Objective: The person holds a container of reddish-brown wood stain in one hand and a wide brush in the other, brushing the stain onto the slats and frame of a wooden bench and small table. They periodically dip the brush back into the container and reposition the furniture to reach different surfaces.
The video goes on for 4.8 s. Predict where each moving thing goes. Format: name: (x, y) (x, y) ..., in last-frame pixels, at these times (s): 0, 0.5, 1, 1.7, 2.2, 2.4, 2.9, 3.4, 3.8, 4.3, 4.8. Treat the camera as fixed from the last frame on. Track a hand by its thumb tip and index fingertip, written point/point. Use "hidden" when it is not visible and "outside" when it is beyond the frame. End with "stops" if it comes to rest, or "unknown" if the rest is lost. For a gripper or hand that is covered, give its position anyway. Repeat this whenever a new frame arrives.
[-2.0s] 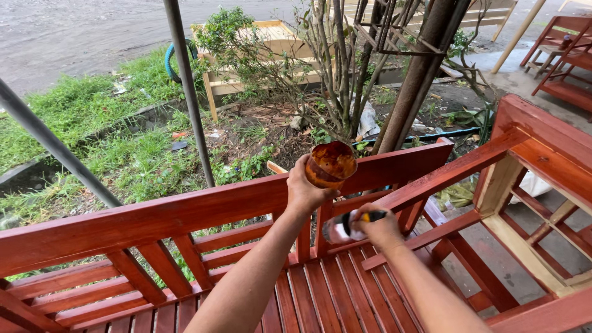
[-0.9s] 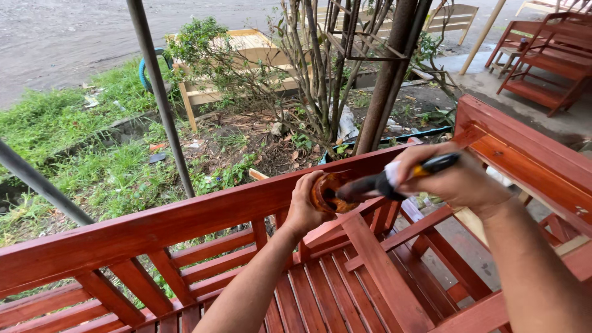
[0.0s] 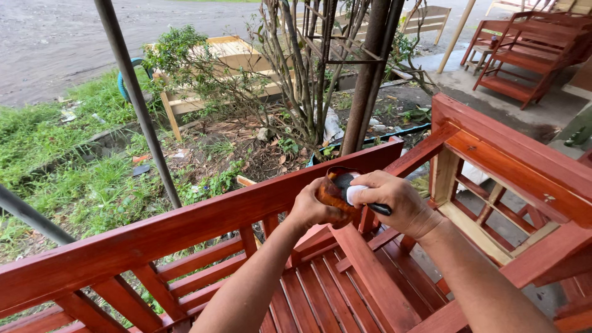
round container of wood stain: (339, 192) (358, 187) (342, 183) (328, 181) (309, 183) (308, 184) (304, 187) (315, 188) (347, 179) (366, 169) (391, 171)
wide paintbrush with black and yellow handle: (357, 193) (424, 164) (473, 146) (414, 172) (370, 202) (355, 213) (320, 238) (359, 214) (430, 167) (448, 142) (456, 154)
left hand: (344, 214)/(331, 179) (359, 213)/(348, 173) (346, 206)/(331, 168) (330, 204)/(318, 168) (313, 208)/(299, 168) (310, 210)/(296, 171) (305, 213)/(292, 172) (315, 215)/(303, 171) (347, 207)/(337, 165) (368, 197)/(354, 157) (393, 199)/(381, 156)
right hand: (364, 198)/(358, 199) (441, 162)/(445, 159) (476, 141)/(488, 142) (416, 170)/(422, 168) (371, 202)/(377, 199) (358, 211)/(363, 208) (321, 238)/(324, 234) (363, 212)/(368, 210) (430, 164)/(439, 162) (447, 151)/(443, 148) (451, 167)/(448, 160)

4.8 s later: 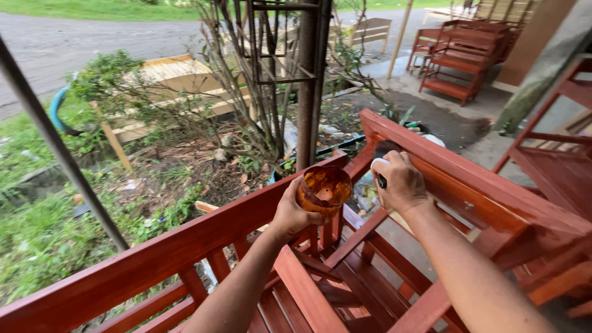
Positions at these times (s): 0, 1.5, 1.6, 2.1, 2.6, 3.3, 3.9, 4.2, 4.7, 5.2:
round container of wood stain: (324, 191) (400, 232) (400, 232) (384, 231) (383, 251) (363, 274) (357, 284) (358, 287) (348, 290) (358, 291)
wide paintbrush with black and yellow handle: (381, 166) (472, 319) (459, 320) (505, 257) (446, 329) outside outside outside outside outside
left hand: (327, 220)/(313, 176) (399, 271)/(388, 209) (398, 270)/(386, 209) (383, 273)/(369, 209) (384, 296)/(364, 226) (368, 320)/(340, 247) outside/(332, 258) outside/(331, 258) outside/(320, 262) outside/(333, 261)
right hand: (379, 180)/(375, 174) outside outside (518, 266)/(501, 268) outside outside outside outside outside outside

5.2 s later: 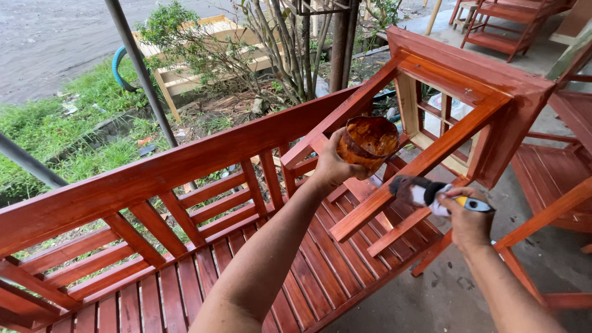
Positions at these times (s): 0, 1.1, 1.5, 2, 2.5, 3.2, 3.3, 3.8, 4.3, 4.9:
round container of wood stain: (368, 142) (311, 131) (290, 113) (284, 110) (293, 118) (316, 128) (317, 127) (303, 121) (282, 108) (276, 110)
wide paintbrush with black and yellow handle: (435, 195) (368, 198) (338, 167) (318, 145) (317, 150) (360, 194) (369, 202) (366, 201) (326, 156) (316, 150)
left hand: (368, 171)/(352, 127) (319, 154)/(293, 121) (293, 137)/(276, 103) (286, 131)/(272, 100) (296, 139)/(281, 107) (322, 150)/(301, 117) (324, 150)/(302, 118) (311, 142)/(290, 111) (283, 131)/(271, 100) (277, 130)/(267, 101)
right hand: (443, 197)/(452, 196) (376, 211)/(371, 209) (347, 179)/(340, 177) (324, 157)/(319, 154) (325, 160)/(318, 159) (376, 207)/(366, 204) (383, 216)/(375, 214) (376, 214)/(373, 213) (334, 168)/(326, 164) (316, 152)/(319, 149)

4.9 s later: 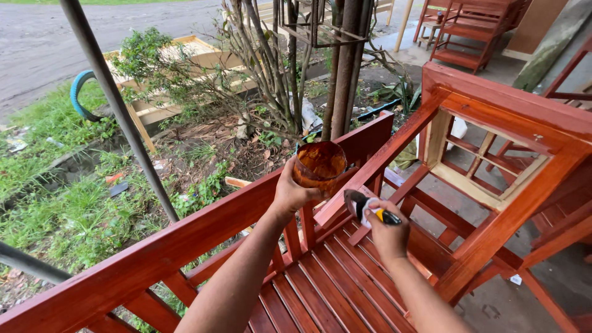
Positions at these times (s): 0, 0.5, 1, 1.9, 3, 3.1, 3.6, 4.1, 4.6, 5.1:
round container of wood stain: (319, 166) (326, 170) (327, 180) (326, 181) (322, 180) (322, 180) (320, 181) (321, 179) (324, 178) (319, 178)
wide paintbrush with black and yellow handle: (367, 209) (369, 240) (360, 237) (352, 249) (374, 240) (365, 237) (344, 258) (352, 253) (365, 235) (344, 261)
left hand: (325, 193)/(304, 155) (330, 195)/(312, 157) (331, 204)/(313, 169) (329, 205)/(312, 171) (328, 203)/(311, 169) (328, 203)/(310, 169) (325, 205)/(308, 172) (327, 204)/(309, 168) (329, 201)/(310, 165) (323, 201)/(305, 167)
right hand: (367, 212)/(371, 208) (383, 238)/(378, 234) (368, 237)/(363, 230) (360, 247)/(356, 243) (386, 239)/(378, 231) (379, 236)/(371, 230) (354, 257)/(349, 251) (361, 254)/(356, 246) (372, 236)/(370, 229) (354, 260)/(348, 254)

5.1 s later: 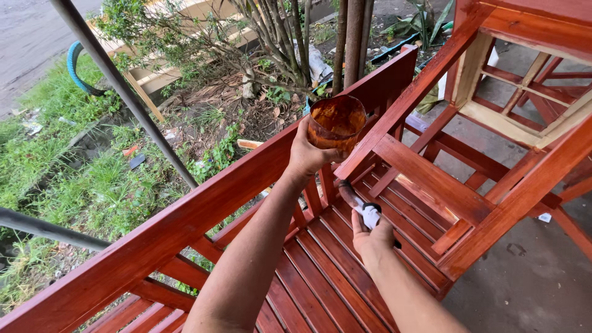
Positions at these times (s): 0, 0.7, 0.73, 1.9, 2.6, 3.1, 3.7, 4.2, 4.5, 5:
round container of wood stain: (336, 125) (328, 109) (328, 109) (376, 72) (397, 59) (388, 68) (384, 78) (388, 77) (387, 75) (383, 71)
wide paintbrush with black and yellow handle: (368, 213) (361, 165) (364, 162) (490, 8) (516, 29) (497, 41) (444, 101) (427, 121) (430, 129) (428, 127)
left hand: (343, 151)/(319, 114) (339, 137)/(313, 99) (339, 137)/(312, 99) (391, 97)/(354, 64) (411, 85)/(379, 50) (400, 94)/(367, 59) (396, 105)/(366, 69) (401, 105)/(371, 69) (401, 102)/(368, 64) (394, 99)/(366, 64)
right hand: (379, 211)/(372, 205) (362, 164)/(366, 161) (365, 161)/(369, 157) (489, 8)/outside (512, 31)/(518, 25) (494, 46)/(495, 41) (443, 106)/(444, 102) (428, 120)/(431, 114) (441, 121)/(439, 125) (437, 118)/(432, 122)

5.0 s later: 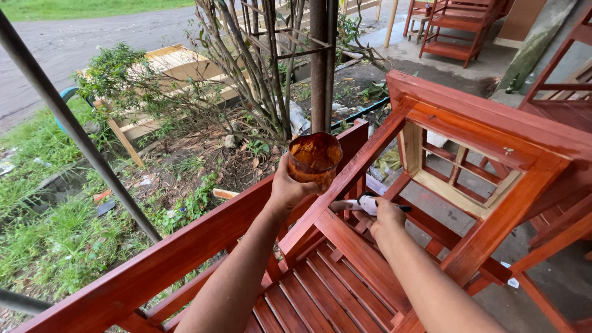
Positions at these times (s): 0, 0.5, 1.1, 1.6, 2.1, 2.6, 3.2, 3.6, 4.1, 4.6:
round container of wood stain: (314, 160) (315, 158) (318, 151) (304, 153) (307, 152) (310, 155) (312, 166) (326, 162) (331, 162) (357, 158)
wide paintbrush with black and yellow handle: (367, 204) (400, 171) (433, 145) (423, 146) (427, 143) (390, 186) (393, 204) (383, 195) (378, 209) (422, 240)
left hand: (322, 187)/(301, 152) (325, 183)/(302, 150) (328, 177)/(306, 143) (314, 179)/(292, 145) (318, 177)/(296, 144) (320, 183)/(299, 146) (322, 194)/(302, 157) (337, 188)/(319, 155) (342, 187)/(325, 157) (368, 185)/(352, 153)
right hand: (374, 197)/(371, 200) (412, 166)/(408, 166) (452, 135)/(446, 121) (431, 143)/(429, 130) (446, 142)/(436, 135) (399, 186)/(390, 180) (399, 197)/(399, 193) (388, 187)/(390, 187) (382, 195)/(381, 202) (412, 228)/(423, 237)

